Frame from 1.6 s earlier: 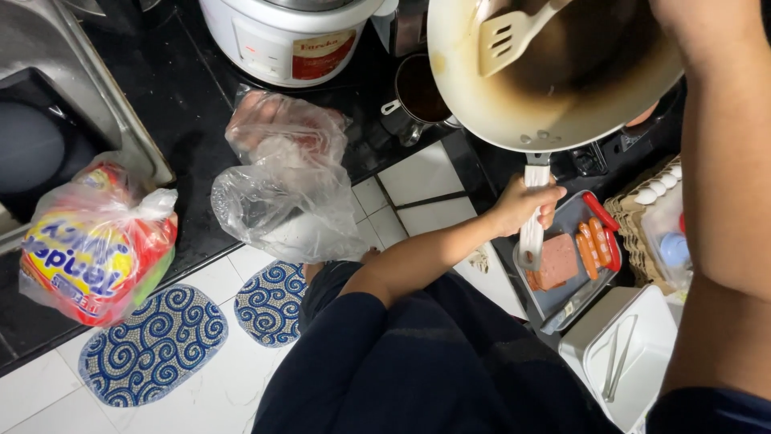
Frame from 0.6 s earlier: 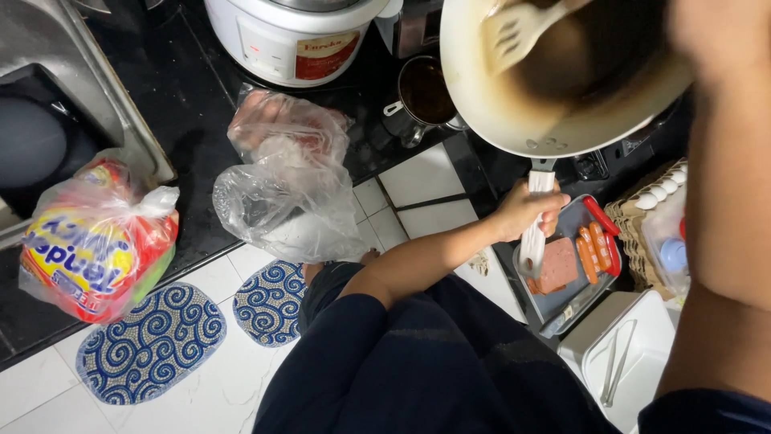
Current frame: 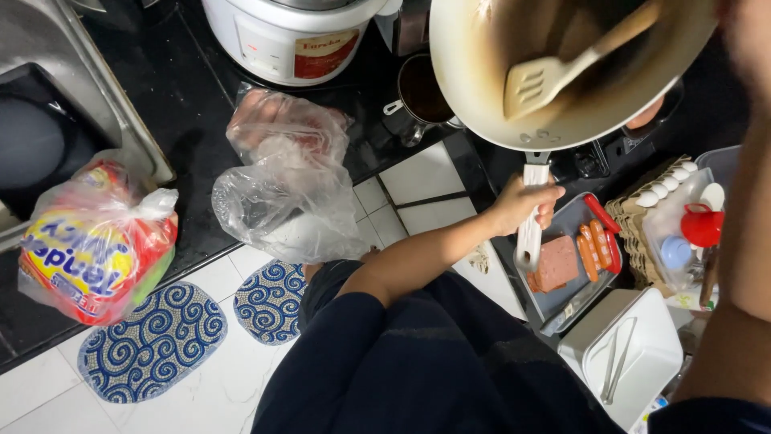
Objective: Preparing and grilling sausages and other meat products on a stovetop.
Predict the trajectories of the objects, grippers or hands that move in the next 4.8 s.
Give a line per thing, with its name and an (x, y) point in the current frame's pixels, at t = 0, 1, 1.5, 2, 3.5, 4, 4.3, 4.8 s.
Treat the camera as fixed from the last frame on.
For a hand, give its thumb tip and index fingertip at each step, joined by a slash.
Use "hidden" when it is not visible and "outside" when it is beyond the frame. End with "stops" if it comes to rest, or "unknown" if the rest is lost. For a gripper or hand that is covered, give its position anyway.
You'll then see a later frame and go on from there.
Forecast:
cream wok with white handle: (569, 60) (552, 57) (585, 46) (563, 50) (562, 36) (591, 33) (568, 23) outside
slotted spatula with wooden handle: (578, 65) (520, 34) (556, 43) (587, 51) (516, 49) (616, 69) (626, 74) (660, 55)
left hand: (562, 193)/(547, 205) (560, 191)/(539, 203) (563, 187)/(545, 205) (566, 189)/(550, 193) (562, 183)/(546, 189) (571, 179)/(551, 189) (557, 160)/(546, 161) (530, 140)/(522, 139)
right hand: outside/(676, 34) outside/(598, 0) unknown

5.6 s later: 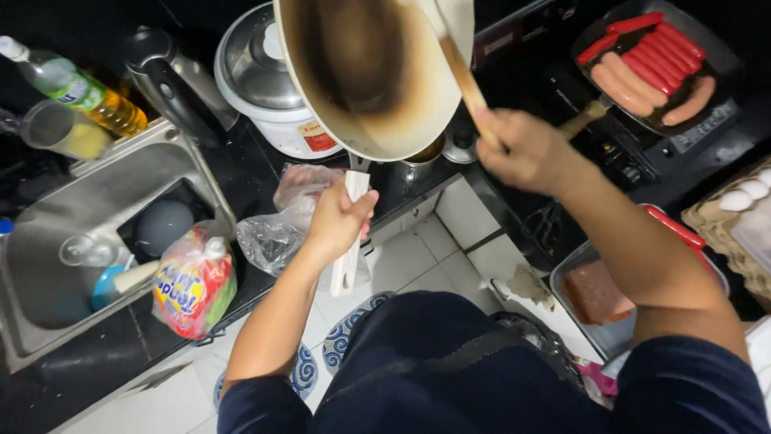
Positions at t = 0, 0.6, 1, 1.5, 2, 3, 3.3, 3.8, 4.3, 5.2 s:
cream wok with white handle: (371, 66) (370, 82) (349, 71) (369, 75) (381, 71) (357, 68) (369, 75) (361, 73) (371, 72) (380, 81)
slotted spatula with wooden handle: (455, 60) (458, 78) (459, 86) (408, 145) (477, 42) (440, 138) (417, 59) (477, 125) (462, 140) (498, 131)
left hand: (372, 193)/(369, 202) (362, 197)/(356, 211) (348, 195)/(345, 206) (349, 199)/(343, 206) (352, 194)/(348, 194) (352, 190)/(347, 200) (352, 199)/(344, 207) (340, 200)/(336, 210) (347, 194)/(342, 189) (353, 189)/(350, 185)
right hand: (483, 145)/(475, 148) (491, 158)/(483, 153) (505, 160)/(506, 166) (507, 202)/(498, 208) (553, 120)/(542, 122) (501, 211)/(500, 191) (486, 134)/(478, 138) (594, 152)/(576, 154) (553, 170)/(547, 179) (599, 162)/(592, 161)

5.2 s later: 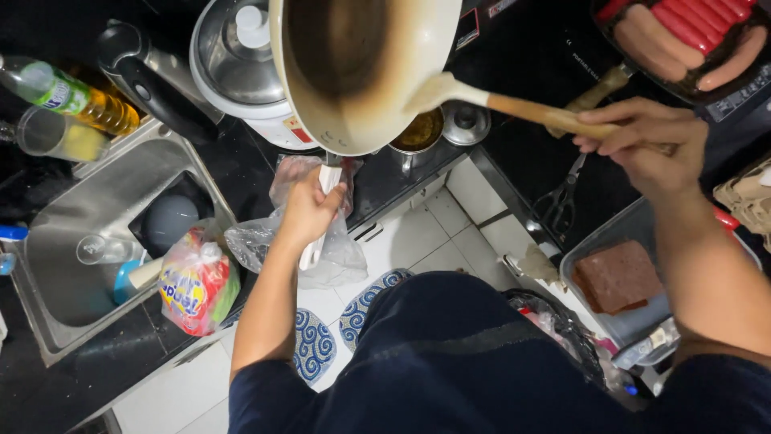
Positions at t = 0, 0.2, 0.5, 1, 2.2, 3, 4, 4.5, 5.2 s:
cream wok with white handle: (361, 63) (368, 55) (350, 58) (335, 61) outside outside (476, 21) stops
slotted spatula with wooden handle: (504, 104) (467, 89) (485, 139) (492, 155) (522, 4) outside stops
steel oil pot: (416, 137) (416, 137) (416, 137) (416, 137) (416, 137) (416, 137) (416, 137) (416, 137) (413, 121)
round metal oil strainer: (417, 130) (417, 130) (417, 130) (417, 130) (417, 130) (417, 130) (417, 130) (417, 130) (412, 114)
left hand: (341, 184)/(339, 179) (342, 186)/(340, 177) (337, 184)/(334, 181) (328, 183)/(319, 191) (459, 78)/(460, 97) outside outside (380, 134)/(373, 132) (383, 130)/(392, 143)
right hand: (611, 149)/(601, 149) (543, 146)/(537, 152) (555, 194)/(542, 197) (530, 225)/(525, 223) (538, 90)/(574, 38) (564, 134)/(548, 127) (462, 145)/(459, 142) (429, 172)/(424, 164) (411, 147)/(405, 170)

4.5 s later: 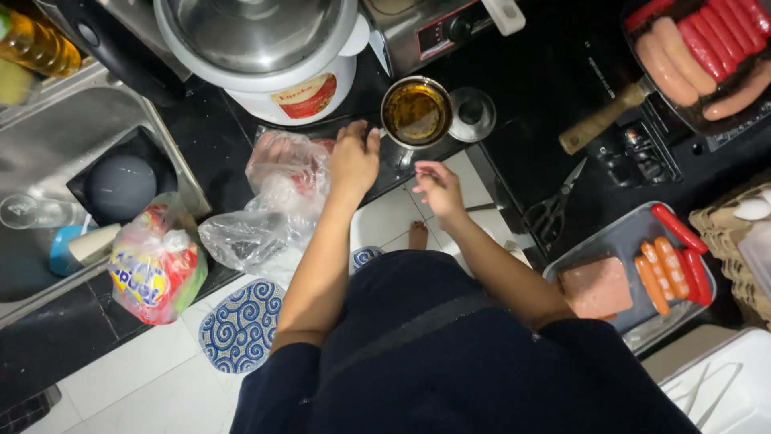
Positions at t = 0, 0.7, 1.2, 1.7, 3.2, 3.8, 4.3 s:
steel oil pot: (416, 117) (409, 115) (408, 114) (416, 114) (727, 103) outside outside
round metal oil strainer: (417, 111) (410, 110) (408, 108) (417, 106) outside outside outside
left hand: (374, 130)/(365, 125) (376, 125)/(385, 140) (374, 124)/(379, 141) (381, 138)/(386, 155) (707, 88)/(697, 122) outside outside
right hand: (421, 175)/(416, 166) (404, 146)/(396, 170) (403, 145)/(395, 169) (418, 151)/(411, 179) (738, 147)/(695, 183) outside outside

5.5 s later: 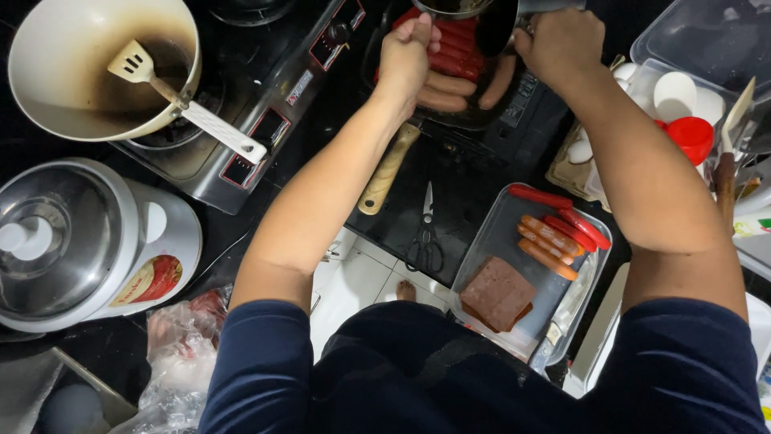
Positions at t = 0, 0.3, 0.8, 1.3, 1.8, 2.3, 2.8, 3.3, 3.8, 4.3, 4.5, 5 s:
steel oil pot: (504, 19) (503, 17) (509, 13) (516, 10) (517, 6) (513, 22) (478, 28) (426, 46) (242, 198) (223, 275) (210, 278) (214, 280)
round metal oil strainer: (455, 7) (455, 5) (458, 2) outside outside outside outside (429, 22) (257, 174) (214, 274) stops
left hand: (425, 15)/(439, 35) (424, 15)/(439, 34) (426, 14)/(442, 31) (428, 8)/(444, 27) (428, 8)/(444, 24) (437, 4)/(450, 12) (444, 24)/(456, 43) (402, 62)/(413, 86) (242, 254)/(272, 262) (271, 336)/(272, 328) (265, 329)/(254, 314) (284, 312)/(285, 294)
right hand: (514, 30)/(539, 36) (517, 25)/(541, 33) (525, 22)/(545, 33) (531, 19)/(556, 30) (543, 10)/(564, 21) (542, 15)/(536, 50) (490, 35)/(486, 74) (442, 65)/(442, 90) (303, 214)/(310, 249) (257, 293)/(263, 303) (251, 279)/(256, 284) (290, 210)/(288, 204)

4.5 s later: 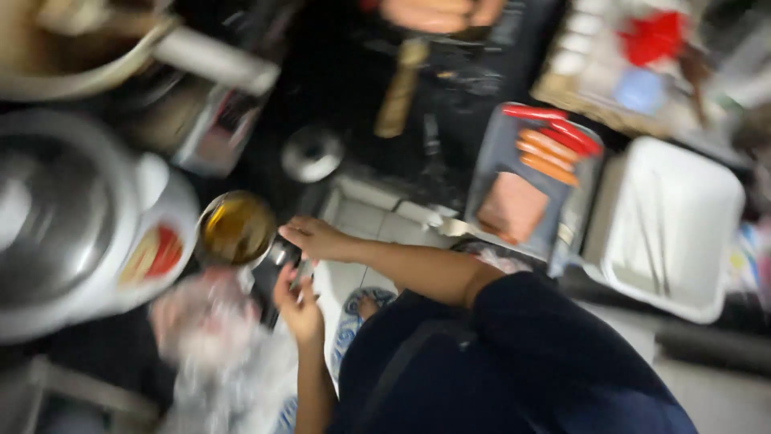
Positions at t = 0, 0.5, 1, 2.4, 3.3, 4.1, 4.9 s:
steel oil pot: (239, 231) (244, 233) (244, 233) (244, 215) outside outside outside
small steel lid with black knob: (312, 154) (308, 152) (244, 218) (241, 209) outside outside outside
left hand: (305, 278)/(289, 266) (326, 253)/(319, 239) (332, 279)/(334, 269) (316, 323)/(319, 310) (424, 246)/(428, 243) (443, 212)/(441, 216) (445, 212)/(445, 214)
right hand: (280, 229)/(282, 237) (302, 155)/(297, 150) (263, 224)/(241, 228) (278, 233)/(282, 236) outside outside/(762, 129) (750, 69)/outside

